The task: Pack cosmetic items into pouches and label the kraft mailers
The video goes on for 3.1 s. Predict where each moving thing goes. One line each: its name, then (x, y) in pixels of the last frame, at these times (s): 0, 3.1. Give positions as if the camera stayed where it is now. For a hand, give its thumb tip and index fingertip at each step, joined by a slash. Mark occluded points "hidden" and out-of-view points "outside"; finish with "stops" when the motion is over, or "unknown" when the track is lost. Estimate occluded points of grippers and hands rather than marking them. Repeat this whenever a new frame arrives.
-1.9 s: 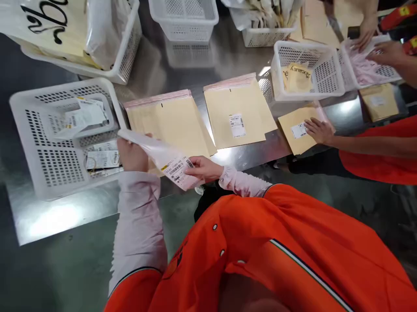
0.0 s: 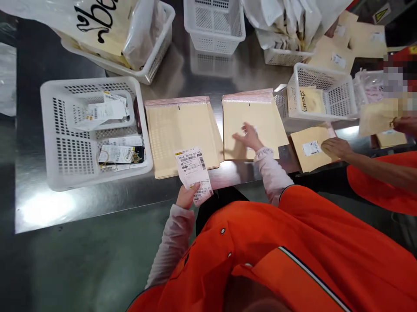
right hand: (233, 137)/(241, 126) (210, 127)/(217, 120)

